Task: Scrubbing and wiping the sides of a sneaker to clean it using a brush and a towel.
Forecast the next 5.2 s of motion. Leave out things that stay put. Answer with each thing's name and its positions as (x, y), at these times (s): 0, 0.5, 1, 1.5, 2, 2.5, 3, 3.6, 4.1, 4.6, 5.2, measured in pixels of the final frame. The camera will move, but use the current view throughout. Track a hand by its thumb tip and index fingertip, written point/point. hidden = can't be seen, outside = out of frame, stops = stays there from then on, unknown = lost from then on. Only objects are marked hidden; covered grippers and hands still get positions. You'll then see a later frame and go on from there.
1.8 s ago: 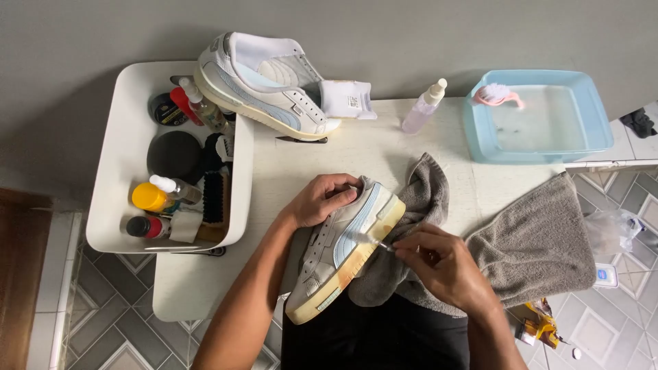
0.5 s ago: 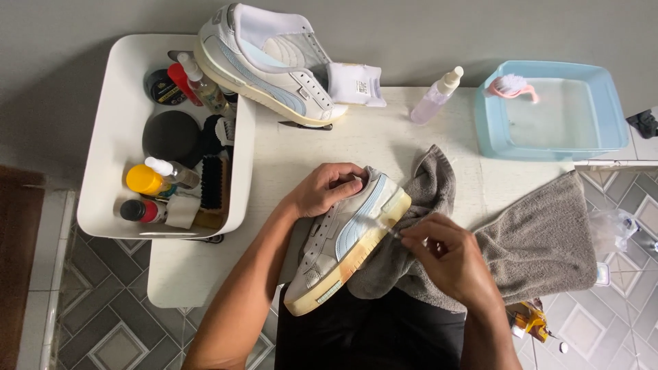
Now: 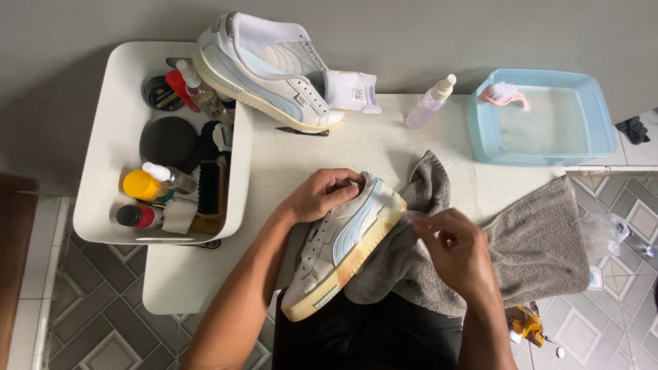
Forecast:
white toothbrush: (419, 223) (420, 221) (385, 259) (402, 241) (416, 217) (416, 219) (420, 215) (474, 179) (473, 186) stops
gray towel: (419, 273) (419, 273) (419, 273) (419, 273) (419, 273) (419, 273) (419, 273) (419, 273) (424, 265) (398, 263) (403, 281)
right hand: (413, 227)/(416, 233) (423, 227)/(423, 221) (395, 266)/(389, 264) (406, 244)/(405, 247) (417, 217)/(415, 219) (416, 219)/(412, 217) (418, 217)/(419, 221) (477, 199)/(478, 183) (434, 206)/(430, 213) (384, 208)/(387, 206) (389, 203)/(390, 205)

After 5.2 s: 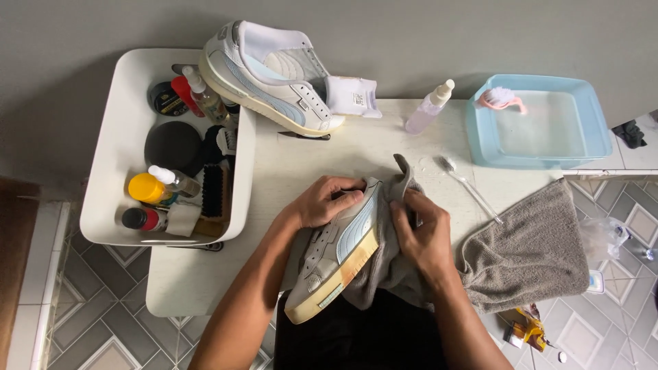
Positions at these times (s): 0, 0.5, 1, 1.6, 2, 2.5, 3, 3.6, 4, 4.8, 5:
white sneaker with light blue stripe and stained sole: (337, 253) (335, 258) (328, 263) (331, 256) (330, 256) (335, 249) (342, 250) (344, 255) (346, 258) (334, 262) (336, 264)
gray towel: (403, 273) (397, 286) (397, 211) (394, 283) (390, 285) (401, 276) (403, 273) (423, 273) (431, 273) (399, 292) (396, 288)
left hand: (361, 195)/(372, 197) (363, 195)/(373, 195) (364, 191)/(378, 192) (358, 194)/(367, 197) (355, 188)/(364, 202) (350, 177)/(359, 195) (367, 188)/(373, 196) (370, 199)/(375, 208) (370, 203)/(378, 208) (366, 205)/(373, 206) (372, 200)/(381, 201)
right hand: (389, 205)/(389, 207) (378, 227)/(387, 236) (364, 251)/(367, 249) (374, 231)/(383, 234) (369, 236)/(371, 235) (394, 205)/(390, 212) (405, 207)/(403, 212) (410, 204)/(400, 206) (422, 194)/(423, 183) (391, 241)/(382, 231) (384, 237)/(383, 234)

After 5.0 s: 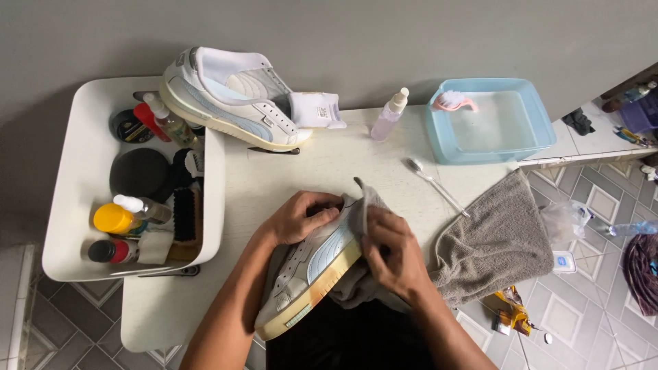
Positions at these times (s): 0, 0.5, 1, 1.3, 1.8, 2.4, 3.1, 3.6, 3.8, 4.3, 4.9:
white toothbrush: (438, 187) (438, 187) (438, 187) (438, 187) (438, 187) (438, 187) (483, 139) (473, 147) (410, 214) (385, 246) (391, 232)
gray towel: (374, 290) (370, 292) (366, 292) (390, 279) (403, 284) stops
left hand: (342, 207)/(352, 207) (343, 208)/(350, 211) (342, 207)/(351, 213) (342, 206)/(354, 206) (341, 209)/(350, 207) (343, 207)/(350, 203) (344, 207)/(351, 204) (337, 218)/(313, 229) (334, 216)/(345, 223) stops
right hand: (359, 241)/(358, 239) (358, 244)/(348, 235) (354, 243)/(351, 235) (391, 212)/(389, 219) (410, 212)/(424, 186) (432, 208)/(435, 188) (495, 149)/(490, 143) (489, 158)/(488, 157) (417, 223)/(417, 218) (388, 247)/(385, 251) (395, 236)/(392, 237)

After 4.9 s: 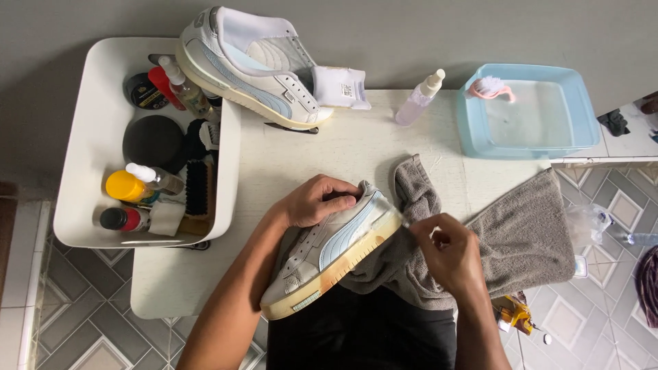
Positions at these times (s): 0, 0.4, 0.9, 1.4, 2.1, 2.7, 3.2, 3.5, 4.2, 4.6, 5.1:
white toothbrush: (411, 226) (415, 223) (396, 248) (403, 247) (395, 236) (396, 243) (406, 241) (400, 242) (407, 230) (406, 239) (415, 226)
right hand: (414, 231)/(411, 231) (419, 228)/(414, 231) (402, 250)/(399, 252) (408, 251)/(403, 249) (409, 247)/(406, 233) (412, 254)/(408, 238) (417, 248)/(414, 232) (412, 251)/(408, 240) (421, 237)/(415, 229) (410, 246)/(407, 239) (425, 236)/(419, 227)

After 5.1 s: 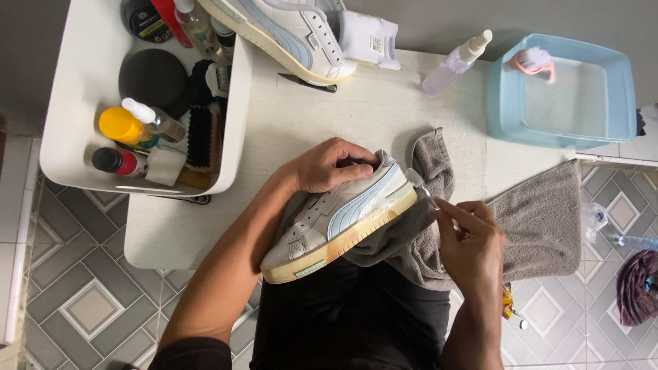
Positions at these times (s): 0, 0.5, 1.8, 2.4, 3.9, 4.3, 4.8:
white sneaker with light blue stripe and stained sole: (341, 222) (341, 222) (341, 222) (330, 227) (329, 221) (327, 230) (332, 226)
white toothbrush: (432, 201) (424, 210) (473, 163) stops
gray towel: (422, 255) (422, 255) (410, 252) (390, 271) (393, 267) (383, 272) (399, 260)
left hand: (372, 173)/(383, 175) (370, 172)/(380, 174) (370, 174)/(381, 177) (373, 174)/(373, 186) (372, 172)/(382, 170) (377, 177)/(382, 183) (374, 175)/(388, 167)
right hand: (441, 213)/(436, 203) (430, 222)/(427, 212) (417, 196)/(445, 178) (383, 222)/(380, 205) (398, 212)/(403, 231) (390, 230)/(374, 216) (409, 199)/(410, 212)

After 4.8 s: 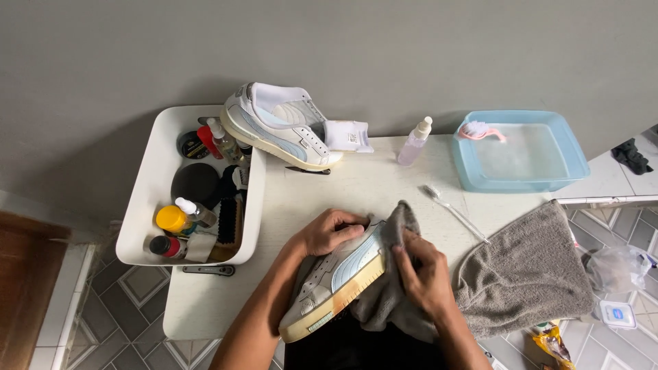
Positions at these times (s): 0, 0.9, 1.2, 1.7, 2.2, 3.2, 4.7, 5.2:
white sneaker with light blue stripe and stained sole: (336, 281) (328, 287) (328, 286) (338, 281) (335, 285) (338, 264) (346, 250) (346, 250)
gray towel: (397, 304) (378, 313) (377, 312) (399, 305) (397, 310) (396, 303) (452, 281) (411, 296)
left hand: (364, 231)/(377, 225) (363, 232)/(375, 229) (364, 233)/(374, 236) (363, 227)/(375, 224) (366, 232)/(372, 242) (370, 223)/(383, 210) outside unknown
right hand: (397, 248)/(401, 261) (379, 269)/(374, 255) (373, 275)/(368, 258) (401, 239)/(391, 239) (386, 259)/(376, 256) (380, 241)/(383, 228) (401, 209)/(394, 206) (402, 211)/(394, 208)

